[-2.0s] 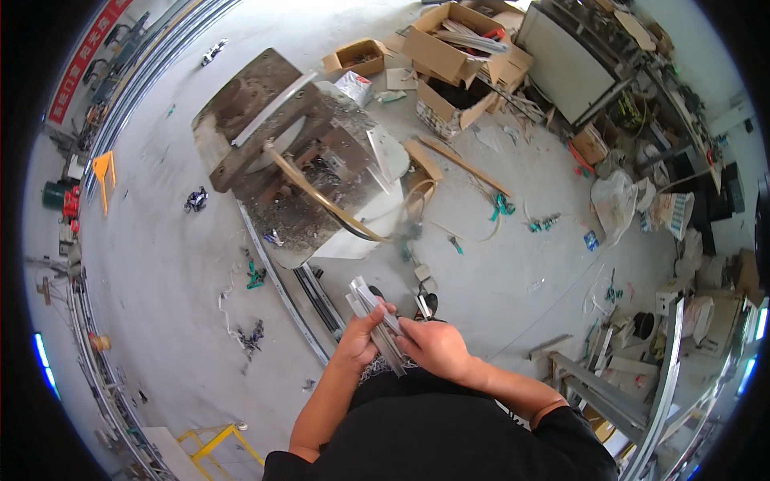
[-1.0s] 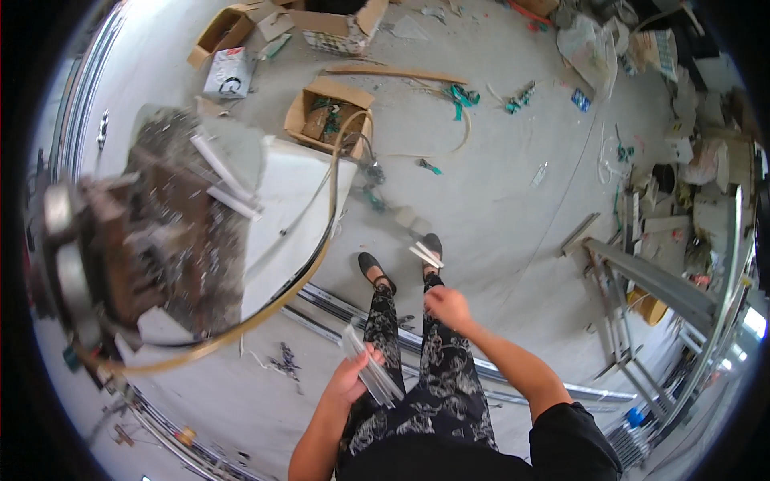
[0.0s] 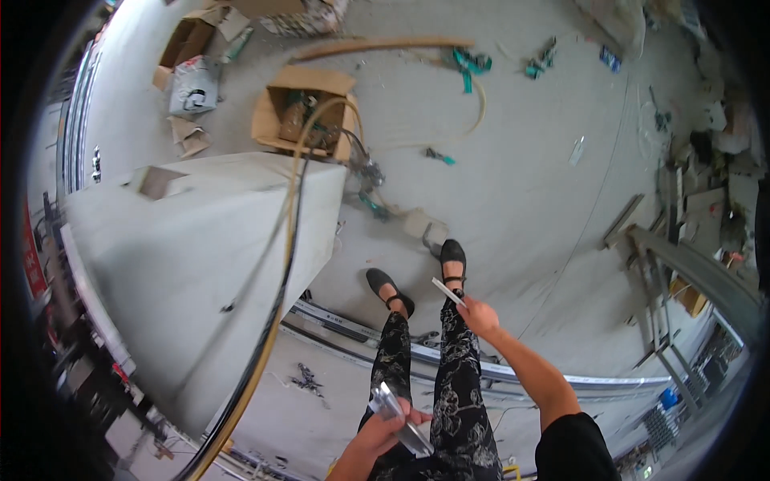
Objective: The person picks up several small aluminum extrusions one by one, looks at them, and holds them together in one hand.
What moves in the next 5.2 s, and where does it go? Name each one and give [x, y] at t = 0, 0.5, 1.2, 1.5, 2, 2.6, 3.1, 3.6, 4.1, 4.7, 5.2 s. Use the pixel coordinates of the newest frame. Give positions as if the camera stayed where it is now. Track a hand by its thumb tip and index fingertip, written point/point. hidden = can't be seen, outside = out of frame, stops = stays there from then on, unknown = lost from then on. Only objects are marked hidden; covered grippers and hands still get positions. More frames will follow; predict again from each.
bundle of short aluminum extrusions: [401, 420] outside outside [257, 478] [219, 475] [141, 419] [142, 380] [144, 371] [108, 345] [120, 322] [124, 328]
short aluminum extrusion: [450, 293] outside [217, 394] [229, 417] [147, 404] [172, 423] [280, 469] [276, 457] [243, 458] [242, 452] [257, 459]
yellow air hose: [271, 331] [271, 331] [271, 331] [307, 317] [204, 348] [206, 384] [218, 351] [230, 359] [184, 415] [203, 402] [197, 410]
black air hose: [277, 307] [277, 307] [277, 307] [281, 319] [179, 339] [166, 349] [188, 321] [191, 318] [165, 351] [171, 323] [171, 323]
beige foot pedal: [425, 227] [425, 227] [425, 227] [425, 227] hidden hidden [384, 289] [379, 295] hidden hidden hidden
left hand: [402, 418]/[407, 413] outside [250, 480]/[247, 469] [252, 479]/[251, 466] [210, 473]/[206, 467] [132, 419]/[127, 401] [126, 372]/[129, 368] [129, 364]/[131, 356] [97, 339]/[100, 326] [110, 312]/[118, 307] [116, 325]/[121, 310]
right hand: [459, 307]/[464, 303] outside [242, 442]/[251, 437] [252, 447]/[250, 436] [144, 425]/[142, 422] [162, 433]/[164, 433] [296, 474]/[301, 476] [296, 465]/[304, 468] [260, 456]/[266, 459] [264, 455]/[268, 457] [271, 454]/[275, 456]

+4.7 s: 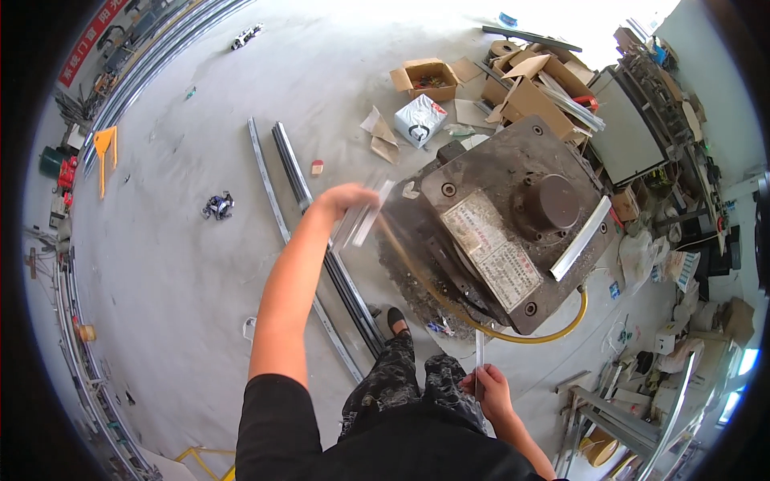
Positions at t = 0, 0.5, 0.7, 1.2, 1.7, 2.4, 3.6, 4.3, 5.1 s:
bundle of short aluminum extrusions: [363, 214] [342, 216] [349, 207] [340, 217] [313, 256] [340, 375] [446, 432] [443, 427] [374, 450]
short aluminum extrusion: [479, 361] [487, 366] [488, 369] [490, 370] [492, 367] [535, 335] [568, 327] [552, 309] hidden
yellow air hose: [469, 322] [456, 326] [455, 320] [455, 338] [436, 358] [466, 356] [466, 356] [466, 356] [502, 358]
black air hose: [448, 289] [448, 289] [448, 289] [448, 289] [448, 289] [448, 289] hidden hidden [474, 374]
left hand: [375, 201]/[376, 206] [354, 209]/[350, 203] [364, 199]/[364, 192] [356, 216]/[354, 215] [323, 247]/[324, 243] [337, 361]/[338, 360] [436, 428]/[433, 426] [435, 421]/[431, 418] [365, 445]/[368, 442]
right hand: [480, 369]/[475, 374] [487, 368]/[482, 373] [488, 371]/[482, 375] [490, 374]/[484, 378] [494, 369]/[486, 371] [535, 343]/[532, 341] [573, 336]/[568, 335] [556, 323]/[553, 322] [507, 330]/[508, 330]

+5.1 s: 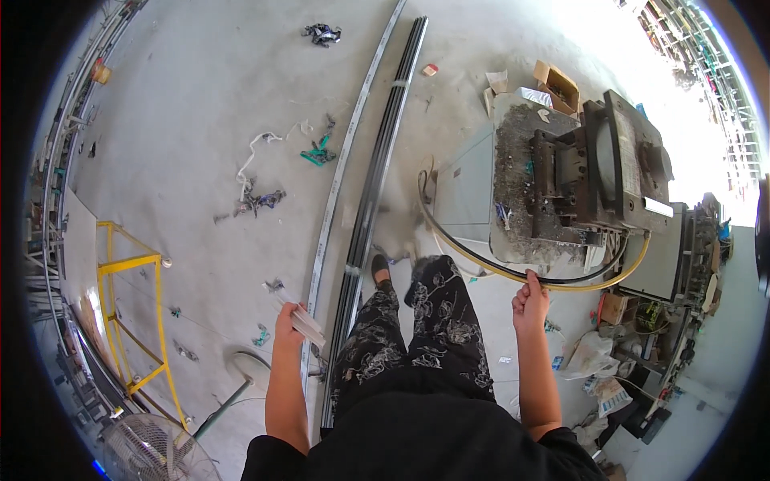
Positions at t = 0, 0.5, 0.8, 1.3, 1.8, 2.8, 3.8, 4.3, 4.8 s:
bundle of short aluminum extrusions: [298, 317] [308, 327] [308, 300] [417, 204] [446, 169] hidden [404, 244] [403, 284] [432, 310]
short aluminum extrusion: hidden hidden [546, 272] [537, 196] [518, 214] [497, 263] [540, 271] [561, 274] [552, 253]
yellow air hose: [529, 283] [529, 279] [535, 285] [561, 235] [552, 251] [527, 238] [548, 254] stops
black air hose: [511, 272] [522, 270] [518, 277] [549, 234] [521, 250] hidden [558, 237] stops
left hand: [295, 305]/[299, 304] [302, 317]/[305, 315] [306, 287]/[308, 286] [426, 192]/[441, 193] [455, 155]/[457, 160] [521, 103]/[508, 90] [410, 242]/[405, 238] [406, 274]/[402, 268] [442, 302]/[432, 294]
right hand: [530, 273]/[530, 275] [537, 272]/[536, 271] [526, 275]/[518, 274] [530, 185]/[520, 176] [499, 224]/[500, 222] [489, 276]/[480, 273] [685, 378]/[698, 364] [554, 278]/[543, 282] [553, 263]/[546, 272]

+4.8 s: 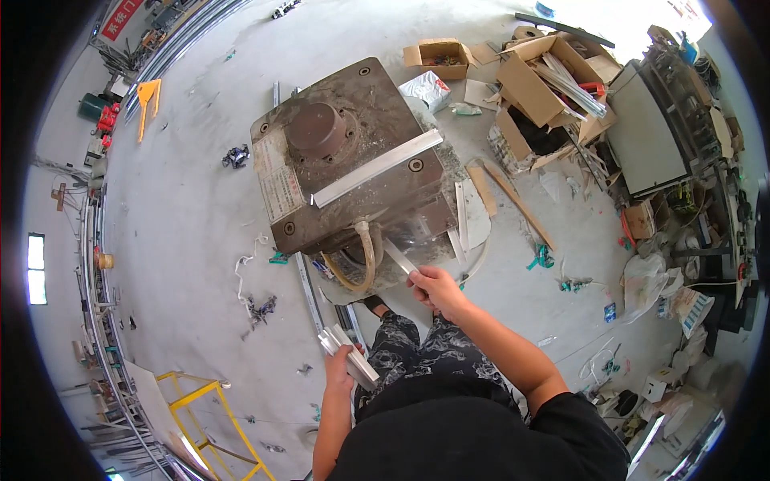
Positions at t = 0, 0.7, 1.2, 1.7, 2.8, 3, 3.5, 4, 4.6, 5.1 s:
bundle of short aluminum extrusions: [349, 357] [350, 363] [352, 368] [345, 359] [358, 380] [358, 371] [351, 359] [353, 365] [353, 356] [349, 348]
short aluminum extrusion: [405, 265] [416, 262] [405, 266] [411, 264] [419, 259] [414, 265] [426, 279] [406, 267] [424, 272] [413, 265]
left hand: [349, 349]/[348, 342] [350, 356]/[348, 349] [352, 359]/[349, 351] [346, 351]/[345, 345] [357, 372]/[355, 367] [357, 363]/[356, 357] [352, 352]/[352, 346] [353, 356]/[351, 350] [354, 349]/[352, 343] [350, 340]/[352, 336]
right hand: [413, 273]/[410, 286] [418, 269]/[419, 281] [404, 263]/[400, 275] [411, 263]/[407, 272] [413, 253]/[414, 253] [414, 259]/[415, 261] [424, 301]/[427, 279] [410, 267]/[405, 280] [419, 264]/[417, 278] [412, 272]/[410, 283]

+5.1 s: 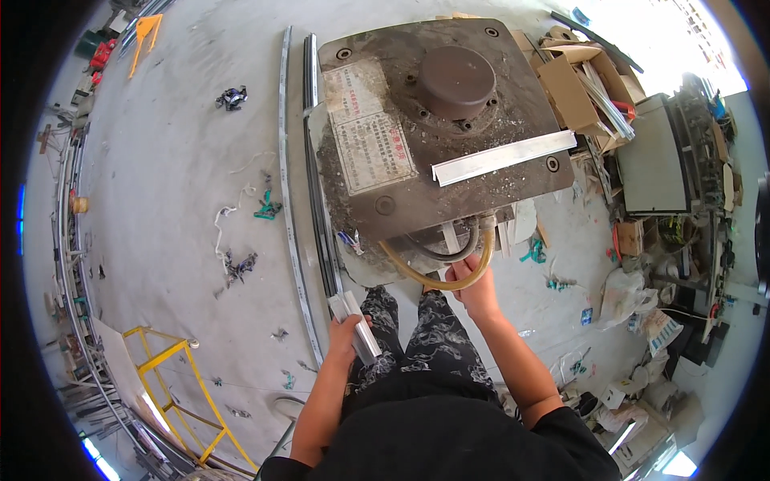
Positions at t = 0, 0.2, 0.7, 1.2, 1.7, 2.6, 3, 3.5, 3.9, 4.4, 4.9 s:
bundle of short aluminum extrusions: [355, 327] [350, 323] [347, 312] [346, 326] [355, 338] [406, 330] [387, 335] [380, 340] [372, 329] [349, 313] [389, 348]
short aluminum extrusion: hidden hidden hidden hidden hidden [421, 311] [461, 252] [444, 248] [449, 248] stops
left hand: [357, 319]/[358, 314] [353, 315]/[353, 310] [349, 307]/[347, 299] [344, 317]/[342, 309] [351, 327]/[353, 324] [419, 319]/[412, 309] [389, 316]/[387, 314] [381, 319]/[380, 323] [375, 308]/[373, 310] [349, 293]/[350, 296] [386, 325]/[389, 330]
right hand: [452, 258]/[448, 269] [451, 240]/[446, 253] [460, 238]/[455, 251] [455, 235]/[452, 246] [451, 235]/[444, 242] [429, 337]/[437, 333] [469, 260]/[468, 273] [448, 247]/[442, 258] [449, 245]/[444, 254] [454, 241]/[453, 240] [445, 235]/[443, 236]

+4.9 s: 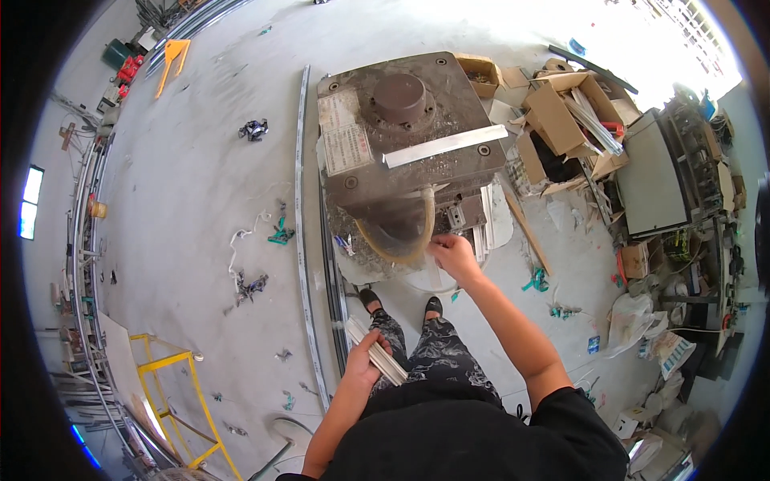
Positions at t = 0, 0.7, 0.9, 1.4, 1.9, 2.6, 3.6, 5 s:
bundle of short aluminum extrusions: [377, 352] [351, 340] [354, 334] [352, 335] [369, 342] [344, 286] [381, 326] [384, 308]
short aluminum extrusion: [433, 255] [449, 291] [451, 278] [447, 262] [422, 255] [434, 254] [427, 252] hidden
left hand: [374, 330]/[377, 335] [350, 320]/[352, 324] [354, 315]/[354, 319] [350, 315]/[351, 320] [369, 321]/[371, 327] [340, 272]/[348, 265] [382, 313]/[384, 305] [388, 303]/[396, 291]
right hand: [427, 245]/[428, 248] [449, 293]/[443, 283] [439, 271]/[439, 265] [441, 250]/[439, 265] [419, 239]/[414, 256] [430, 241]/[427, 252] [430, 264]/[434, 271] [400, 323]/[409, 309]

